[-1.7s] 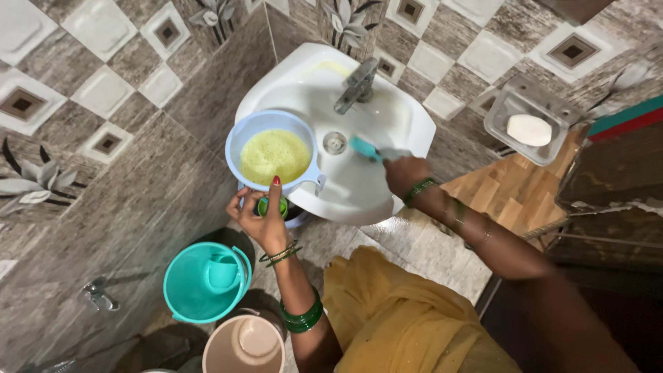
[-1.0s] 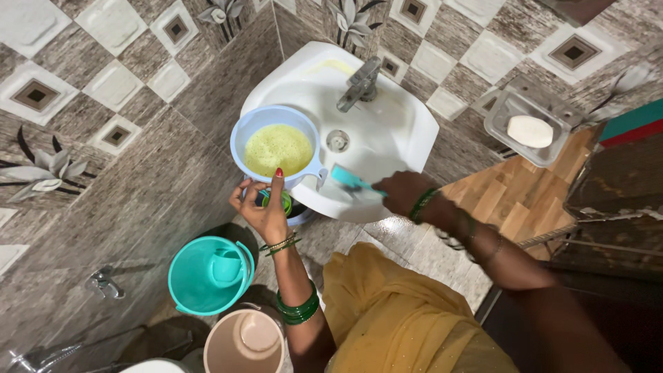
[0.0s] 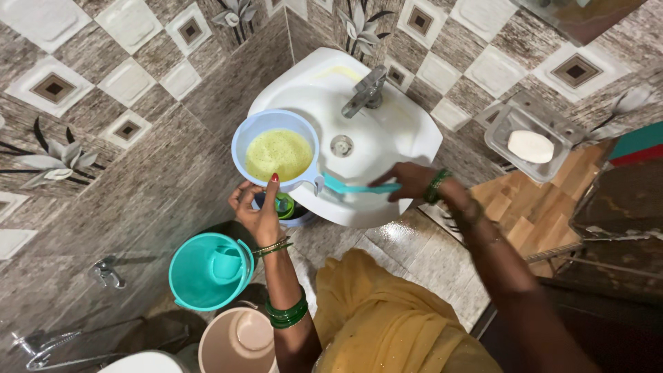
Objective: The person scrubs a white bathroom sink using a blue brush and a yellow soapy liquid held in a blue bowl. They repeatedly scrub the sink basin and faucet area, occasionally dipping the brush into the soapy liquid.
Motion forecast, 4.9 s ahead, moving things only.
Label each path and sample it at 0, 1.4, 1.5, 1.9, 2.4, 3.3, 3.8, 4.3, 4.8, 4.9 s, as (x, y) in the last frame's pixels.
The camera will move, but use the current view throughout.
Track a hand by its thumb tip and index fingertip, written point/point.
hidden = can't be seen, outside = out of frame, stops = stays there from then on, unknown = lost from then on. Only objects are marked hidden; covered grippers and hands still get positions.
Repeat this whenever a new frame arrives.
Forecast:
turquoise scrub brush: (352, 189) (354, 185) (343, 181) (332, 176) (330, 171) (340, 169) (364, 149) (380, 173) (382, 166) (380, 149)
right hand: (390, 202)/(370, 188) (400, 192)/(376, 180) (383, 192)/(361, 177) (350, 193)/(336, 175) (352, 186)/(335, 170) (363, 187)/(364, 179) (385, 172)/(381, 168) (397, 203)/(396, 200) (405, 187)/(397, 179) (401, 177)/(395, 167)

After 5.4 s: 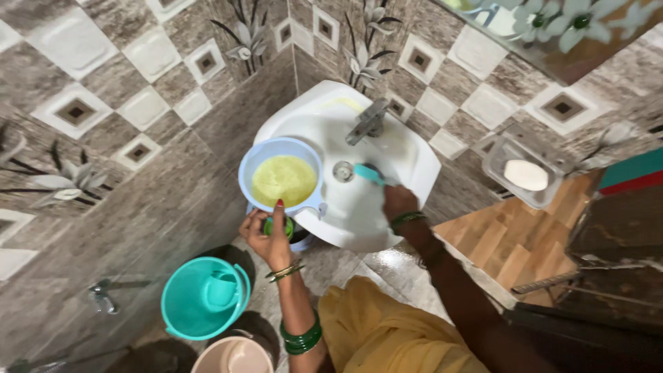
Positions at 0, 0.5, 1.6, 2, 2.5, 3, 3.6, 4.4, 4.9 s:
turquoise scrub brush: (375, 177) (342, 151) (351, 151) (361, 161) (326, 148) (340, 161) (344, 182) (330, 182) (335, 200)
right hand: (389, 196)/(387, 194) (365, 179)/(359, 166) (368, 181)/(366, 167) (379, 189)/(375, 176) (347, 173)/(342, 161) (357, 178)/(355, 171) (360, 195)/(360, 196) (337, 187)/(338, 182) (348, 213)/(345, 207)

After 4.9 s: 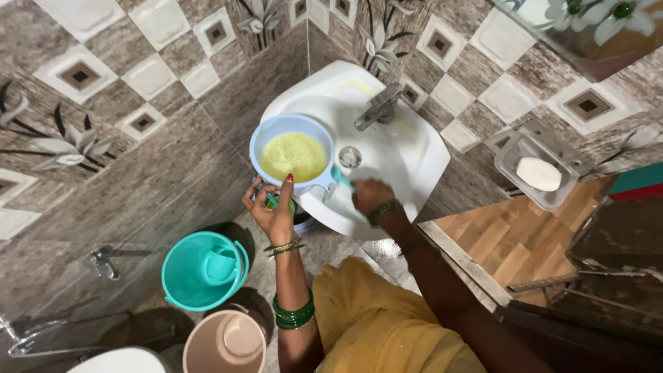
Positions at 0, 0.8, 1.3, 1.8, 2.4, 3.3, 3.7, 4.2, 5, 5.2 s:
light blue plastic bowl with handle: (292, 152) (293, 153) (291, 154) (295, 145) (294, 147) (298, 148) (300, 153) (317, 158) (378, 174) (381, 175)
turquoise scrub brush: (343, 179) (341, 146) (344, 156) (343, 177) (381, 161) (350, 164) (348, 148) (424, 162) (433, 139) (426, 127)
left hand: (290, 182)/(281, 192) (290, 185)/(282, 194) (288, 186)/(279, 195) (291, 176)/(283, 185) (290, 178)/(282, 187) (295, 179)/(285, 187) (294, 182)/(286, 192) (308, 186)/(304, 195) (360, 198)/(350, 205) (359, 197)/(351, 204)
right hand: (356, 193)/(353, 186) (357, 168)/(359, 160) (356, 177)/(356, 179) (341, 185)/(337, 169) (397, 184)/(397, 184) (358, 176)/(357, 168) (362, 172)/(363, 165) (437, 189)/(439, 170) (446, 165)/(446, 166) (443, 152)/(441, 151)

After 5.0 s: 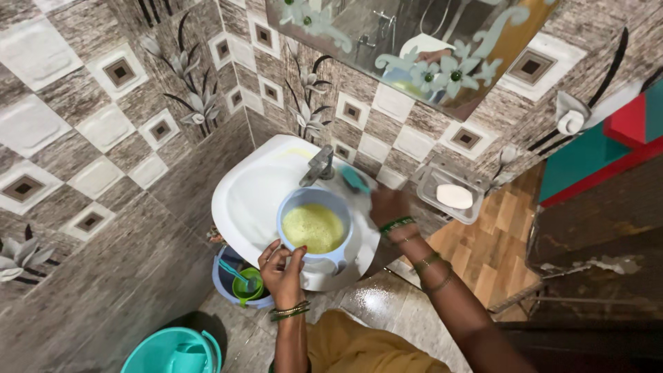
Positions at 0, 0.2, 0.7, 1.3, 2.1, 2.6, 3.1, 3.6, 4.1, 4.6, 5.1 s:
light blue plastic bowl with handle: (314, 224) (317, 224) (317, 222) (311, 216) (310, 219) (317, 220) (334, 222) (333, 221) (336, 225) (338, 225) (332, 225)
turquoise scrub brush: (359, 184) (350, 175) (355, 184) (369, 194) (355, 183) (358, 192) (380, 196) (379, 197) (391, 203) (385, 231) (384, 238)
left hand: (302, 249)/(294, 258) (302, 248)/(296, 257) (303, 243)/(297, 252) (301, 243)/(296, 251) (300, 247)/(295, 257) (304, 248)/(299, 256) (316, 247)/(313, 255) (316, 247)/(312, 257) (318, 252)/(314, 259) stops
right hand: (376, 204)/(377, 205) (369, 193)/(368, 193) (376, 208)/(373, 201) (383, 222)/(381, 212) (368, 211)/(367, 198) (374, 220)/(375, 203) (395, 228)/(396, 217) (394, 228)/(396, 221) (403, 234)/(411, 223) (399, 264)/(401, 247) (400, 273)/(402, 259)

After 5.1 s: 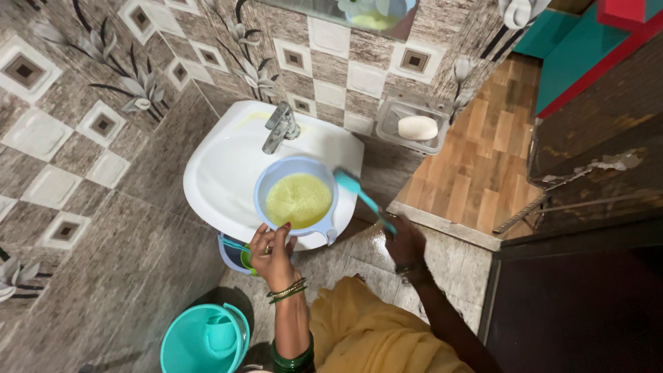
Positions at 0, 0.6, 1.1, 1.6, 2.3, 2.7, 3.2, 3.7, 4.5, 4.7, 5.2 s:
light blue plastic bowl with handle: (296, 196) (293, 196) (290, 196) (291, 194) (286, 194) (284, 193) (276, 192) (272, 192) (272, 198) stops
turquoise scrub brush: (363, 196) (364, 161) (372, 165) (357, 156) (338, 135) (322, 130) (322, 130) (323, 131) (302, 157) (287, 192) (277, 194)
left hand: (285, 226)/(284, 236) (280, 227)/(278, 236) (277, 228)/(275, 237) (280, 225)/(277, 235) (275, 224)/(273, 232) (276, 223)/(273, 230) (269, 222)/(267, 230) (266, 222)/(266, 233) (268, 226)/(264, 233) stops
right hand: (384, 228)/(384, 214) (382, 195)/(379, 176) (385, 194)/(387, 180) (377, 187)/(372, 169) (359, 154)/(355, 147) (345, 144)/(343, 143) (347, 141)/(344, 140) (343, 143)/(342, 142) (346, 180)/(333, 160) (335, 201)/(317, 191) (323, 202)/(307, 190)

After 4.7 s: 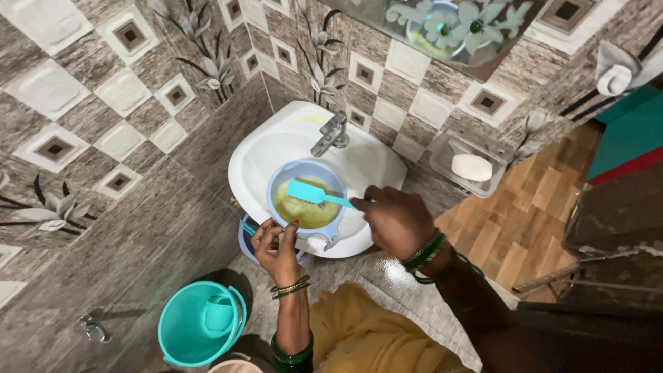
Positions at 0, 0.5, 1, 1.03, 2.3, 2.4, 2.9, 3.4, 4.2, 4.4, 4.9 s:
light blue plastic bowl with handle: (307, 198) (305, 198) (282, 194) (280, 194) (238, 185) (236, 186) (232, 186) stops
turquoise scrub brush: (325, 197) (312, 196) (290, 196) (288, 197) (271, 123) (281, 119) (304, 117) (298, 114) (288, 102) (263, 122) (263, 110)
left hand: (294, 225)/(288, 231) (291, 227)/(283, 231) (269, 225)/(261, 230) (268, 225)/(260, 229) (231, 216)/(228, 222) (228, 217)/(224, 223) stops
right hand: (369, 217)/(354, 203) (354, 214)/(342, 199) (334, 213)/(316, 198) (330, 211)/(313, 198) (314, 148)/(297, 133) (310, 136)/(309, 132) (308, 146)/(308, 145) (307, 136)/(310, 136) (307, 113)/(308, 111) (291, 128)/(291, 124) (282, 110)/(282, 109)

